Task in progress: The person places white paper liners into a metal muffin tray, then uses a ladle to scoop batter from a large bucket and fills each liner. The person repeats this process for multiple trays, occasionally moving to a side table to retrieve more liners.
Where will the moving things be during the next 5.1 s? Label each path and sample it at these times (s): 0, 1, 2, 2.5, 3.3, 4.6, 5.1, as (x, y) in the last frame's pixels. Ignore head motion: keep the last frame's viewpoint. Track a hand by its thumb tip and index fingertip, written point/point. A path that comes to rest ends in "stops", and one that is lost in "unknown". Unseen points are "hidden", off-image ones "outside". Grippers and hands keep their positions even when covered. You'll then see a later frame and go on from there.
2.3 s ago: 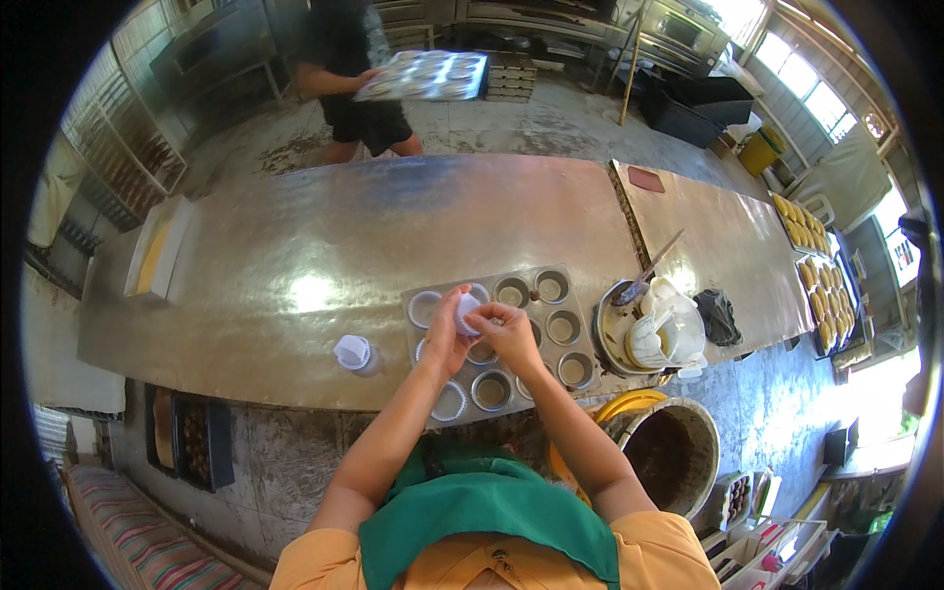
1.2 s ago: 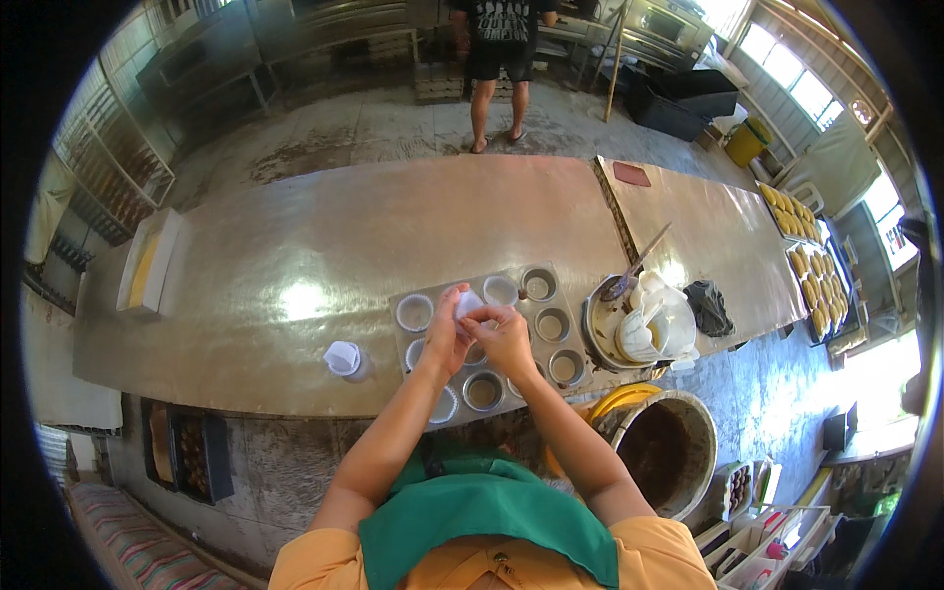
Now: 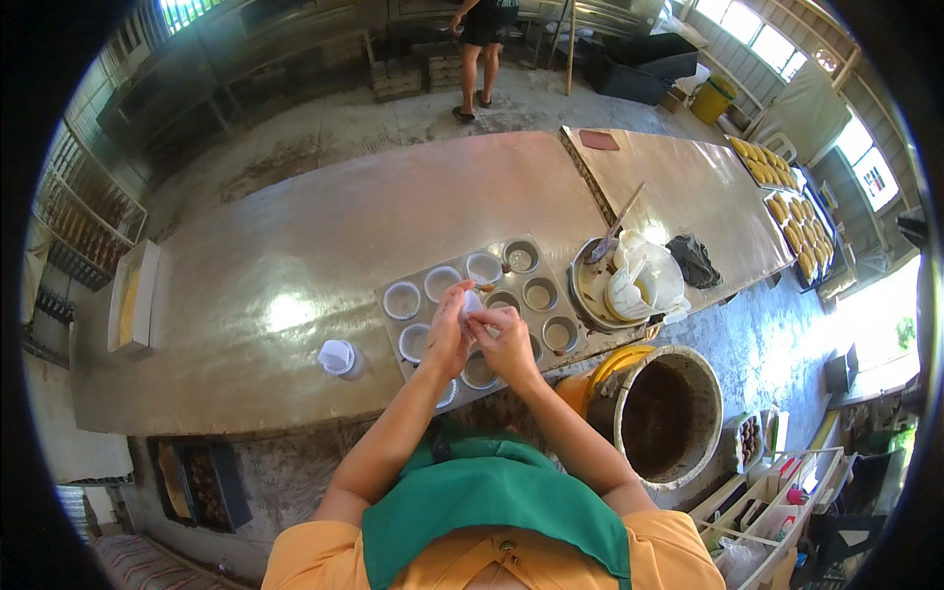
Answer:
stack of white paper liners: (470, 307) (413, 318) (384, 346) (406, 357) (404, 321) (427, 318) (502, 315)
left hand: (455, 292)/(470, 285) (387, 299)/(404, 283) (366, 324)/(389, 317) (408, 330)/(427, 328) (395, 298)/(412, 292) (406, 299)/(423, 293) (480, 295)/(498, 295)
right hand: (470, 326)/(471, 318) (447, 355)/(444, 346) (444, 382)/(441, 361) (434, 416)/(432, 394) (493, 287)/(481, 279) (483, 388)/(479, 367) (501, 334)/(509, 325)

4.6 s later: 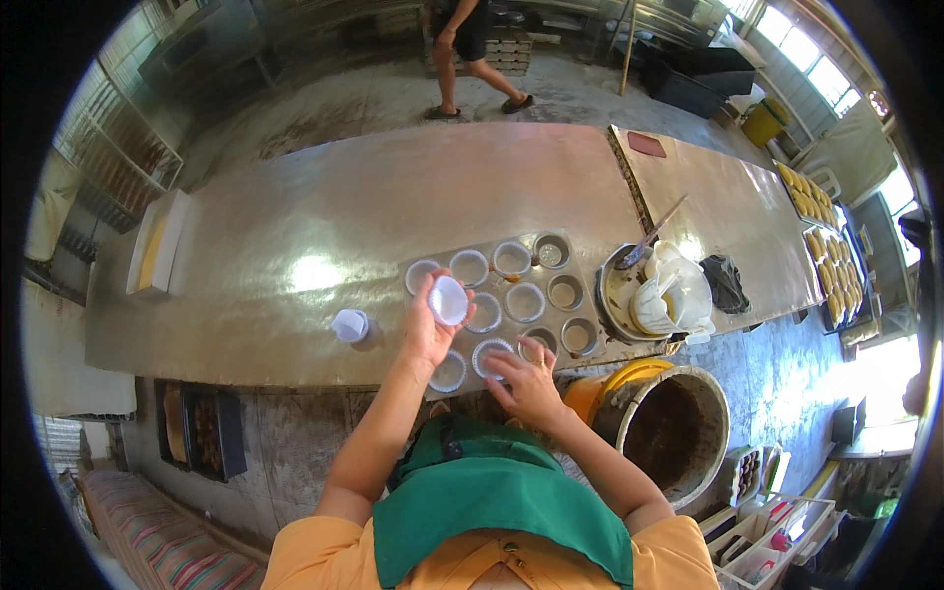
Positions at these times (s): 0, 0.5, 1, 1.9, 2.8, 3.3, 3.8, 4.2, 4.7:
stack of white paper liners: (447, 299) (523, 308) (534, 315) (496, 275) (507, 270) (514, 283) (540, 300) (517, 297) (505, 300)
white paper liner: hidden hidden (548, 306) (551, 247) stops
left hand: (428, 278)/(447, 274) (504, 284)/(523, 287) (533, 287)/(543, 294) (488, 254)/(495, 257) (499, 245)/(505, 253) (505, 254)/(514, 262) (530, 274)/(544, 281) (511, 270)/(518, 276) (497, 274)/(505, 278)
right hand: (493, 379)/(492, 358) (519, 327)/(529, 319) (537, 319)/(550, 314) (539, 264)/(540, 252) (566, 285)/(567, 283) (552, 302)/(559, 292) (540, 311)/(542, 305) (581, 341)/(585, 335) (561, 312)/(563, 303)

